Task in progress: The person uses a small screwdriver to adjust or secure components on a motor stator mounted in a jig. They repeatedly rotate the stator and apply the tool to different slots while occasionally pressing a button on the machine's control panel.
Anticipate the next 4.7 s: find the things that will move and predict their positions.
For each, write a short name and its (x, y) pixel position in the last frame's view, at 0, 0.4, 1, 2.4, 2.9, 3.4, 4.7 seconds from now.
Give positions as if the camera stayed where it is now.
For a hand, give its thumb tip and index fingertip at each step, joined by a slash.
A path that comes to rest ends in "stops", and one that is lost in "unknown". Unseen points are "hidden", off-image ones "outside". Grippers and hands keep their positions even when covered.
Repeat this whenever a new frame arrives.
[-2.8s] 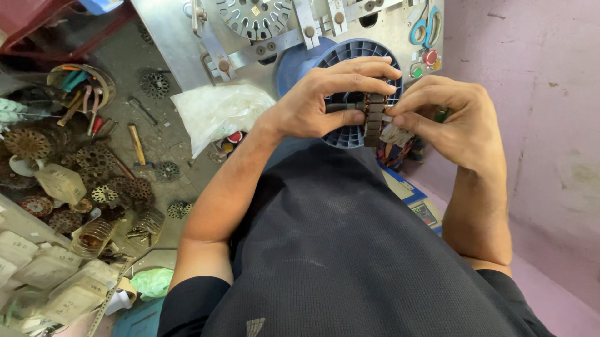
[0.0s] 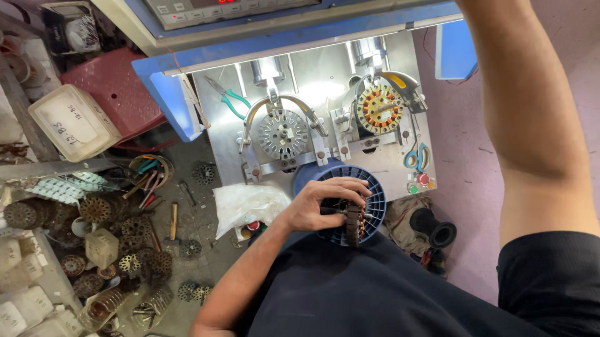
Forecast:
copper-wound motor stator with shaft: (354, 222) (362, 219) (376, 222) (366, 234) (361, 232) (359, 230) (353, 219)
left hand: (340, 219)/(361, 205) (345, 219)/(369, 203) (356, 213)/(366, 198) (348, 213)/(353, 193) (343, 212)/(347, 193) (352, 237)/(355, 190) (347, 223)/(361, 207)

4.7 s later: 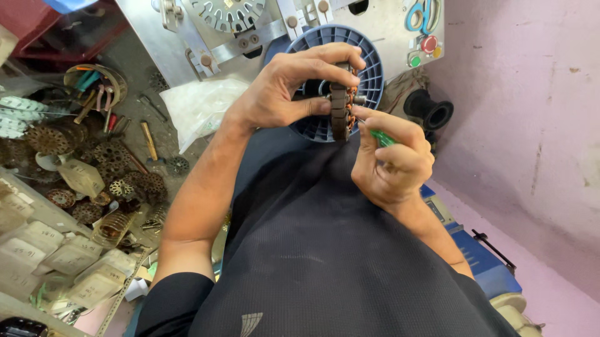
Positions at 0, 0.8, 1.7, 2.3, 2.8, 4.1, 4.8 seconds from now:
small green-handled screwdriver: (380, 138) (415, 93) (379, 97) (390, 85) (394, 80) (502, 30) (492, 16)
left hand: (335, 113)/(353, 83) (333, 105)/(349, 80) (333, 107)/(348, 80) (332, 106)/(348, 81) (332, 105)/(347, 78) (256, 94)/(253, 92) (258, 109)/(254, 103)
right hand: (359, 118)/(388, 145) (383, 92)/(431, 77) (359, 97)/(386, 54) (362, 88)/(397, 46) (368, 86)/(398, 52) (491, 16)/(517, 6) (472, 12)/(470, 6)

